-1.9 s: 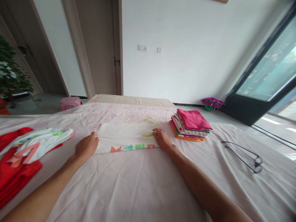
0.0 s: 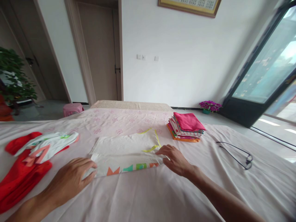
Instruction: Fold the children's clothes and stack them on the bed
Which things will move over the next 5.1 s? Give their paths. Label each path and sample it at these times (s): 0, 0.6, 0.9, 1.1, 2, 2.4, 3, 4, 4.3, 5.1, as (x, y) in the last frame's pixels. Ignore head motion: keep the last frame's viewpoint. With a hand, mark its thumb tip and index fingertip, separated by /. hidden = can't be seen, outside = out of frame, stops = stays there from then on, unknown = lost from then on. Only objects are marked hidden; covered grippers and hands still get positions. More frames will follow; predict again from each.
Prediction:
left hand: (95, 170)/(97, 169) (111, 156)/(112, 145) (108, 154)/(108, 145) (108, 154)/(108, 145) (107, 152)/(107, 145) (102, 139)/(102, 134) (93, 150)/(96, 148) (88, 159)/(94, 161) (113, 151)/(119, 150) (105, 161)/(106, 149)
right hand: (163, 158)/(155, 155) (150, 152)/(148, 142) (155, 132)/(153, 132) (154, 130)/(154, 129) (152, 135)/(149, 134) (152, 137)/(149, 134) (159, 142)/(156, 143) (168, 149)/(160, 147) (157, 144)/(151, 140) (157, 151)/(156, 144)

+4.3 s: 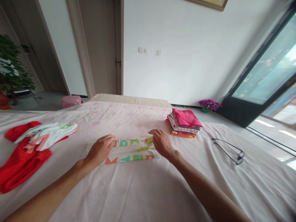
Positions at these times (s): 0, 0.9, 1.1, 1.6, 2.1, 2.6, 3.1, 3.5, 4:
left hand: (112, 143)/(117, 142) (103, 151)/(104, 141) (103, 151)/(103, 141) (94, 144)/(94, 136) (90, 152)/(90, 148) (95, 141)/(95, 140) (93, 143)/(94, 140) (89, 149)/(93, 146) (120, 148)/(123, 140)
right hand: (154, 137)/(148, 133) (154, 144)/(153, 138) (164, 138)/(160, 135) (148, 148)/(144, 137) (148, 150)/(143, 144) (153, 142)/(149, 142) (153, 143)/(148, 141) (155, 145)/(150, 144) (142, 151)/(140, 140)

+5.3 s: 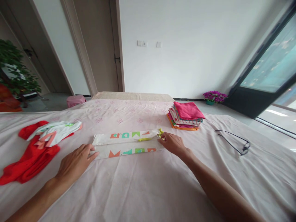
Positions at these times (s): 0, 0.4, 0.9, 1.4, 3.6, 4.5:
left hand: (97, 152)/(93, 151) (92, 152)/(90, 153) (92, 153)/(88, 152) (93, 151)/(90, 154) (90, 157)/(90, 149) (102, 144)/(103, 144)
right hand: (161, 139)/(162, 139) (159, 140)/(162, 143) (157, 141)/(163, 144) (157, 141)/(163, 144) (161, 142)/(163, 145) (159, 137)/(153, 135)

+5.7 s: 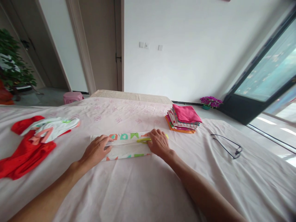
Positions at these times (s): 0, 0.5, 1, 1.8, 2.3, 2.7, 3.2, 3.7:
white printed child's top with yellow-green trim: (128, 146) (128, 146) (129, 146) (128, 147) (125, 147) (126, 147) (130, 146) (139, 145)
left hand: (111, 145)/(113, 142) (107, 147)/(111, 145) (121, 145)/(122, 137) (99, 147)/(101, 140) (92, 142)/(91, 139) (94, 143)/(86, 144) (105, 138)/(101, 137) unknown
right hand: (150, 140)/(149, 136) (159, 141)/(153, 139) (148, 137)/(147, 128) (161, 139)/(156, 136) (160, 138)/(154, 137) (150, 143)/(146, 135) (150, 145)/(147, 137) (151, 147)/(148, 139)

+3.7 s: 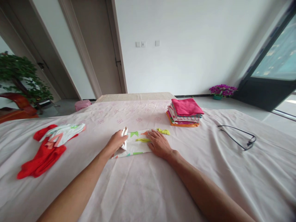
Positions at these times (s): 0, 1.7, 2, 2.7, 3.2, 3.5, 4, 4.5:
white printed child's top with yellow-green trim: (137, 143) (137, 143) (112, 147) (128, 150) (130, 148) (129, 147) (129, 147) (124, 147)
right hand: (149, 143)/(146, 136) (164, 127)/(161, 126) (161, 129)/(159, 126) (161, 132)/(158, 127) (162, 134)/(157, 129) (155, 135)/(150, 130) (131, 150)/(132, 138) (135, 148)/(133, 137)

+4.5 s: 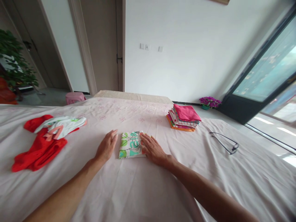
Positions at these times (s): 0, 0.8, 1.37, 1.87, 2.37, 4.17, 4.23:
white printed child's top with yellow-green trim: (132, 145) (131, 144) (133, 145) (134, 145) (133, 144) (189, 112) (189, 112)
left hand: (116, 136)/(118, 130) (116, 139)/(118, 132) (120, 141)/(118, 133) (124, 146)/(124, 137) (124, 145)/(123, 136) unknown
right hand: (142, 146)/(140, 136) (125, 147)/(126, 136) (139, 139)/(145, 139) (140, 139)/(143, 139) (135, 139)/(136, 139) (191, 104)/(193, 101) (189, 104)/(190, 101)

